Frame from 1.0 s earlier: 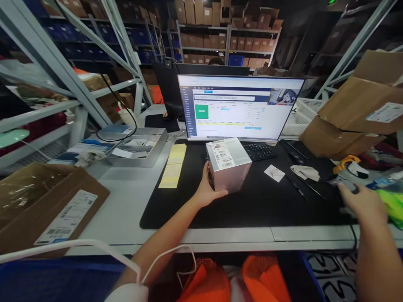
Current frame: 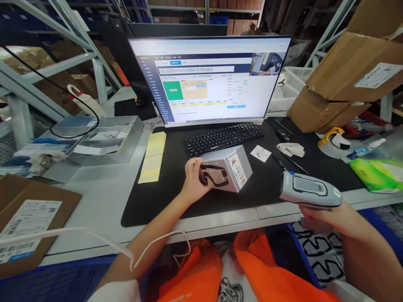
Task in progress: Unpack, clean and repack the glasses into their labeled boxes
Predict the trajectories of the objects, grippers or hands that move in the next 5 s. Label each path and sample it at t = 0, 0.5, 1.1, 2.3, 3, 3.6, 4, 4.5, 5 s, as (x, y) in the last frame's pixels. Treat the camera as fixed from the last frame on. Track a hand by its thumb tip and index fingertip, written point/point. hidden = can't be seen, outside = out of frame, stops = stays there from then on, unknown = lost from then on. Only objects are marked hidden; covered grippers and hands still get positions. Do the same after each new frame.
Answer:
silver glasses box: (225, 170) (229, 170) (219, 175) stops
gray barcode scanner: (309, 190) (322, 169) (323, 166) stops
stack of yellow sticker sheets: (152, 157) (152, 157) (154, 155) (158, 164) (153, 164) (149, 155) (149, 149) (141, 149) (142, 150)
left hand: (211, 180)/(203, 158) (220, 200)/(209, 160) (165, 158)/(160, 152) (156, 158)/(163, 154) (150, 156)/(156, 153) (148, 149)/(140, 147) (152, 152)/(144, 145) (152, 155)/(141, 144) (156, 158)/(143, 146)
right hand: (303, 207)/(309, 205) (318, 165)/(324, 173) (309, 180)/(306, 174) (280, 135)/(283, 130) (281, 139)/(281, 132) (285, 120)/(288, 113) (164, 145)/(173, 146) (156, 147)/(166, 150) (157, 148)/(165, 149)

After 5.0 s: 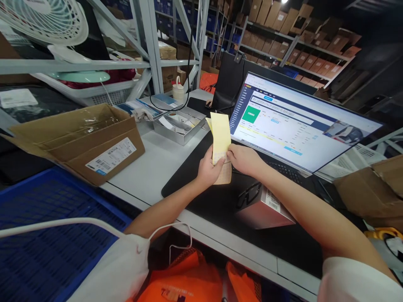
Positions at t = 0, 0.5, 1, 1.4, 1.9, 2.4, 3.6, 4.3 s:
silver glasses box: (264, 207) (264, 207) (264, 207) (264, 207) (264, 207) (264, 207) (264, 198) (262, 204)
stack of yellow sticker sheets: (220, 148) (222, 148) (219, 149) (210, 154) (206, 156) (207, 145) (213, 150) (213, 150)
left hand: (223, 158)/(217, 144) (224, 161)/(218, 145) (220, 155)/(213, 141) (211, 149)/(208, 144) (207, 149)/(204, 145) (211, 139)/(208, 136) (251, 201)/(251, 181) (246, 224)/(252, 190)
right hand: (228, 152)/(230, 155) (228, 154)/(230, 156) (229, 148)/(231, 153) (291, 172)/(291, 176) (291, 204)/(288, 207) (283, 220)/(284, 202) (322, 200)/(324, 195) (338, 199)/(342, 196)

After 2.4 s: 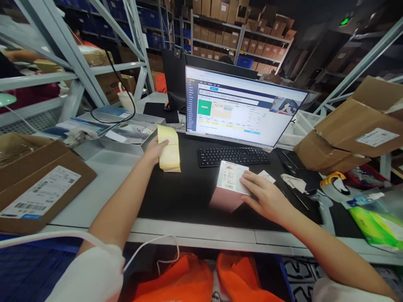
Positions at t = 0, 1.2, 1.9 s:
left hand: (171, 142)/(168, 139) (214, 190)/(218, 171) (219, 213)/(221, 180)
right hand: (241, 198)/(239, 182) (286, 168)/(287, 163) (295, 164)/(298, 160)

